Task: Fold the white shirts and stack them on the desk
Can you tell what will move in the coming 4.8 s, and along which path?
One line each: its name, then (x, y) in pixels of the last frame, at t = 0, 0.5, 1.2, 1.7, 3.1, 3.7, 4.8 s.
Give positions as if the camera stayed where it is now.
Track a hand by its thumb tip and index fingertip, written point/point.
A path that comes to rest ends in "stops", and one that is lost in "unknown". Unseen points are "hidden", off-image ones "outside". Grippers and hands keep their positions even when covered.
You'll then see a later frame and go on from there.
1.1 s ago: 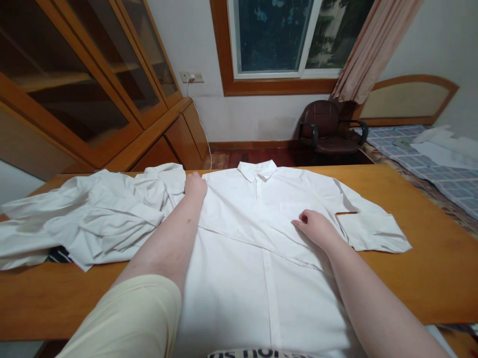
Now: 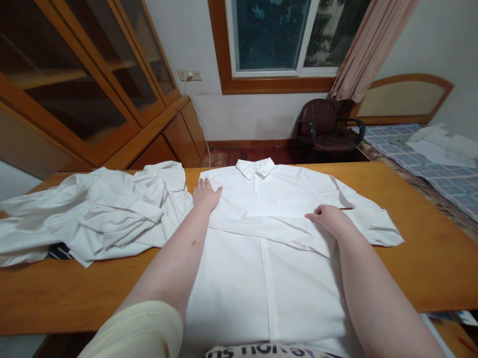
left hand: (219, 187)/(205, 179) (220, 185)/(206, 179) (230, 195)/(231, 187) (227, 205)/(220, 191) (197, 208)/(201, 204) (194, 208)/(196, 201) (197, 208)/(200, 200)
right hand: (308, 214)/(315, 217) (279, 257)/(269, 232) (277, 227)/(277, 208) unknown

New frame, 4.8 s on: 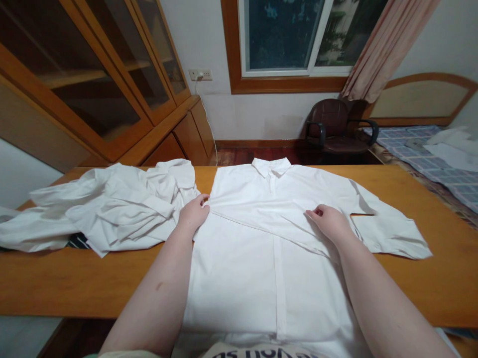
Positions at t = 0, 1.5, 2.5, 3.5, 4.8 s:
right hand: (308, 211)/(314, 217) (331, 218)/(339, 220) (331, 217)/(338, 220) (332, 214)/(338, 218) (329, 222)/(334, 223)

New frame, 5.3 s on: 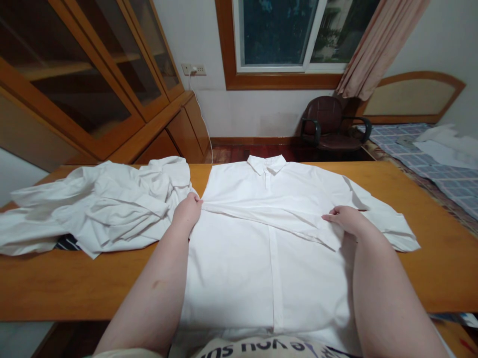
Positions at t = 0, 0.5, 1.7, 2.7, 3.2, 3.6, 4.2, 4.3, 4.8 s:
left hand: (200, 200)/(199, 199) (220, 206)/(224, 197) (222, 213)/(222, 211) (221, 206)/(214, 193) (233, 197)/(222, 185) (224, 182)/(206, 176) (235, 182)/(225, 172) (243, 187)/(236, 176) (262, 211)/(258, 194)
right hand: (323, 217)/(330, 219) (321, 217)/(330, 220) (303, 236)/(302, 238) (279, 229)/(283, 207) stops

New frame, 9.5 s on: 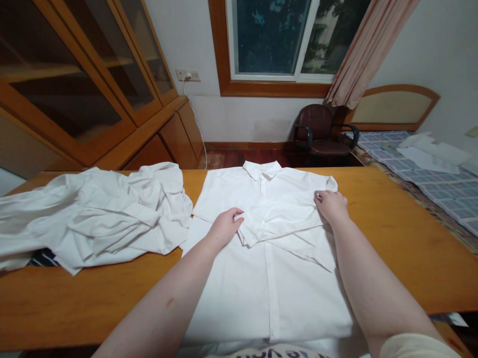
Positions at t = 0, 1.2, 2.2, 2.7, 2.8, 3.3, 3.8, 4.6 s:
left hand: (243, 219)/(245, 215) (230, 216)/(235, 211) (220, 204)/(220, 203) (220, 204)/(220, 203) (220, 205)/(220, 205) (217, 203)/(218, 204) (211, 204)/(212, 203) (246, 229)/(248, 226)
right hand: (317, 197)/(316, 195) (320, 194)/(316, 190) (338, 201)/(338, 199) (344, 206)/(344, 206) (342, 210)/(343, 211) (341, 201)/(340, 198) (336, 211)/(338, 208) (332, 198)/(333, 203)

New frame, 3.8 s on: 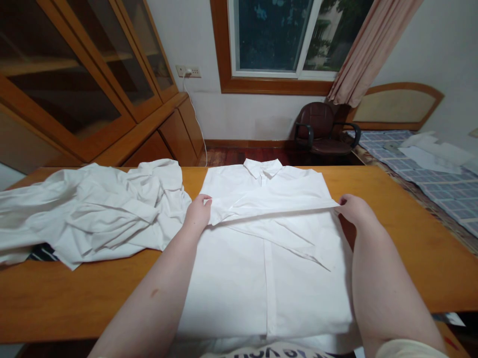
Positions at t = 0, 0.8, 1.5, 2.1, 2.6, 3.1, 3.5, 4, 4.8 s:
left hand: (210, 201)/(211, 200) (245, 227)/(246, 223) (243, 226)/(245, 222) (243, 224)/(246, 223) (241, 224)/(246, 221) (219, 206)/(215, 201) (215, 202)/(216, 202) (211, 200)/(212, 199) (208, 204)/(209, 202)
right hand: (335, 210)/(338, 207) (332, 197)/(333, 202) (327, 202)/(334, 208) (335, 194)/(337, 205) (329, 197)/(333, 202) (340, 196)/(336, 204) (332, 220)/(332, 211) (336, 210)/(339, 209) (334, 201)/(334, 208)

